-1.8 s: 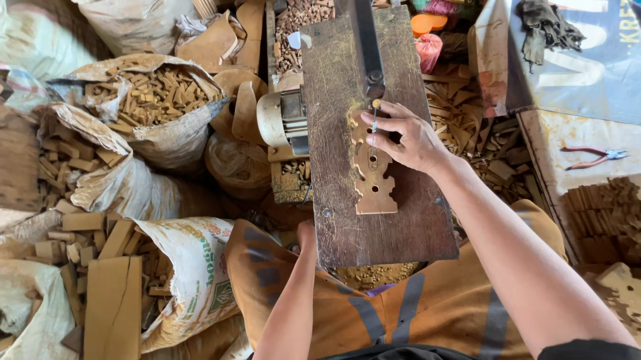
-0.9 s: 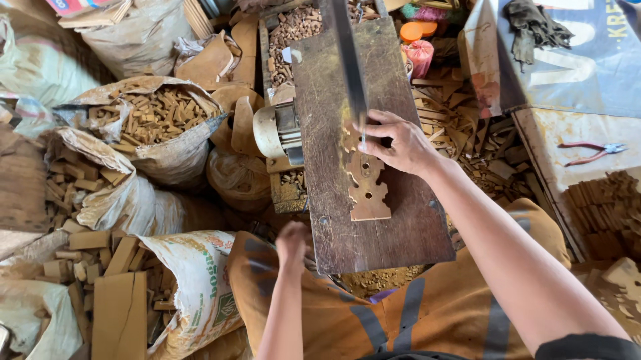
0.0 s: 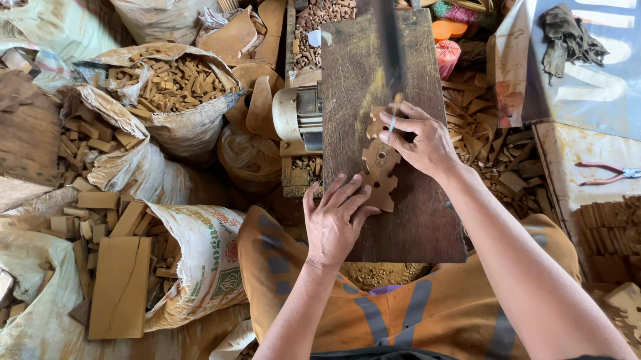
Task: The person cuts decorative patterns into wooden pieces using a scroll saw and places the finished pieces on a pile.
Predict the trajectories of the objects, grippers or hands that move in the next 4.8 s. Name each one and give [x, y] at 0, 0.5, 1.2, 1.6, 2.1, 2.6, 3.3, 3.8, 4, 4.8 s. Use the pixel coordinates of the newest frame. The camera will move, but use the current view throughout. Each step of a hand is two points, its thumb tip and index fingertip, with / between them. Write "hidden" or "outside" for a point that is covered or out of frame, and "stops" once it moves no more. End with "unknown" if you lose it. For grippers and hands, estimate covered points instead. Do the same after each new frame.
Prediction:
left hand: [380, 209]/[369, 191] [383, 209]/[371, 191] [386, 207]/[374, 192] [388, 207]/[375, 190] [387, 205]/[376, 189] [386, 205]/[376, 190] [389, 203]/[377, 188] [395, 202]/[381, 187] [405, 202]/[386, 187] [370, 176]/[369, 180]
right hand: [381, 134]/[380, 113] [377, 133]/[374, 113] [376, 133]/[370, 113] [374, 130]/[370, 114] [377, 133]/[372, 113] [377, 130]/[371, 114] [375, 131]/[370, 112] [369, 130]/[364, 112] [366, 133]/[358, 117] [381, 195]/[399, 173]

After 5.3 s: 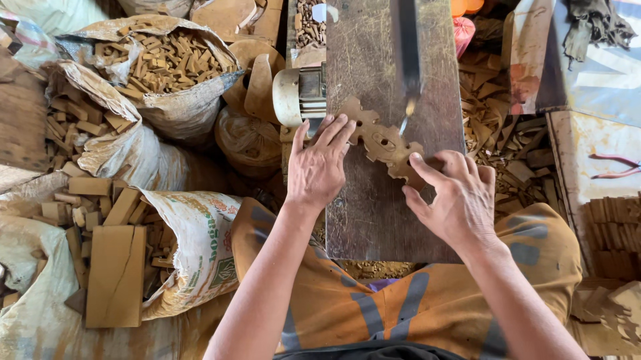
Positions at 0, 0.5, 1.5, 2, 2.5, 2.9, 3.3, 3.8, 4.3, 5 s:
carved wooden panel with oval slot: [385, 143] [383, 148] [381, 157] [386, 160] [389, 159] [393, 158] [393, 156] [393, 152] [392, 152] [391, 145]
left hand: [347, 144]/[353, 124] [342, 172]/[347, 152] [350, 208]/[354, 188] [375, 222]/[375, 199] [395, 222]/[388, 201] [417, 219]/[404, 200] [419, 216]/[407, 200] [417, 213]/[408, 196] [412, 210]/[405, 195] [409, 204]/[404, 189]
right hand: [408, 191]/[414, 157] [428, 174]/[419, 145] [430, 145]/[408, 133] [421, 130]/[392, 126] [421, 124]/[387, 124] [421, 117]/[376, 124] [420, 117]/[373, 124] [419, 115]/[374, 121] [422, 113]/[381, 118] [419, 110]/[381, 116]

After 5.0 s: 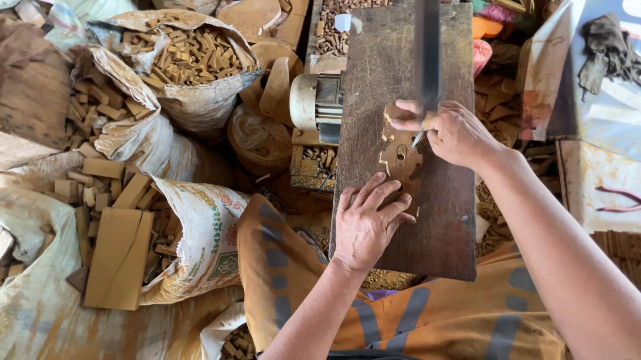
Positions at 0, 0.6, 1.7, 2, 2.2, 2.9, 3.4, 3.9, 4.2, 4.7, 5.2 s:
carved wooden panel with oval slot: [401, 156] [400, 154] [396, 151] [398, 151] [394, 151] [392, 157] [391, 163] [392, 166] [394, 168] [395, 168] [401, 170]
left hand: [412, 215]/[409, 200] [412, 212]/[409, 198] [421, 205]/[420, 194] [375, 156]/[390, 149] [364, 147]/[378, 132] [335, 168]/[364, 151] [346, 185]/[362, 176] [351, 208]/[356, 189] [365, 222]/[362, 203] [379, 225]/[377, 204] [413, 231]/[400, 209]
right hand: [430, 124]/[393, 126] [429, 122]/[393, 124] [431, 199]/[412, 177] [395, 201]/[414, 171] [402, 201]/[418, 168] [430, 187]/[422, 159] [440, 175]/[423, 155] [440, 161]/[416, 151] [437, 148]/[409, 142] [439, 138]/[404, 141] [429, 135]/[393, 143]

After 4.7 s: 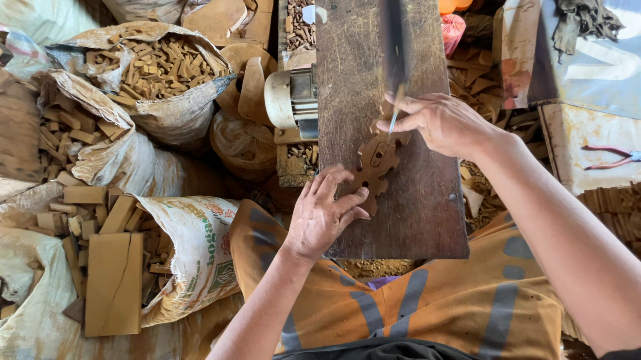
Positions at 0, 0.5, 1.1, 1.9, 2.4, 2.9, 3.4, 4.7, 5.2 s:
carved wooden panel with oval slot: [378, 156] [384, 157] [386, 154] [386, 153] [384, 150] [386, 149] [386, 148] [386, 149] [396, 146]
left hand: [369, 215]/[365, 195] [403, 217]/[388, 197] [413, 211]/[397, 194] [407, 211]/[393, 194] [403, 207]/[391, 189] [402, 206]/[391, 188] [400, 208]/[389, 190] [324, 213]/[324, 210] [331, 207]/[335, 203]
right hand: [418, 119]/[384, 127] [408, 118]/[373, 130] [401, 113]/[368, 127] [406, 111]/[373, 125] [404, 109]/[374, 123] [404, 108]/[374, 123] [406, 110]/[379, 124] [391, 129]/[371, 121] [405, 124]/[382, 114]

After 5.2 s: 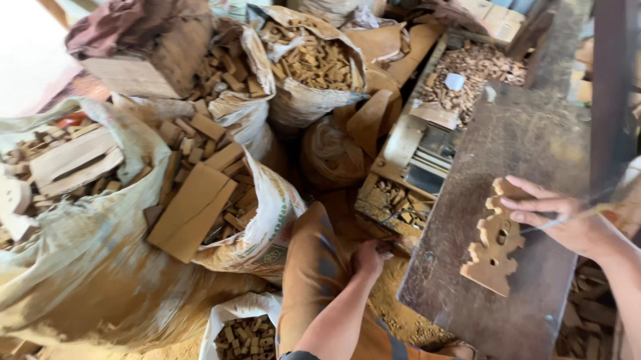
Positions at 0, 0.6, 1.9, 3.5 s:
carved wooden panel with oval slot: [500, 237] [484, 249] hidden outside
left hand: [384, 251]/[390, 249] outside outside [378, 286]/[354, 261]
right hand: [521, 223]/[502, 203] [514, 221]/[499, 217] [530, 241]/[538, 255] outside

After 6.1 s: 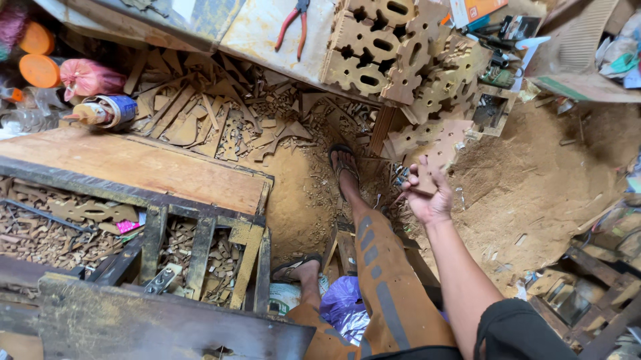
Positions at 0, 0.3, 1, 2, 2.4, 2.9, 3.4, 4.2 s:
carved wooden panel with three round holes: [425, 178] [403, 225] outside outside outside outside outside outside
right hand: [435, 170]/[420, 157] [435, 237]/[387, 229] outside outside outside outside outside outside

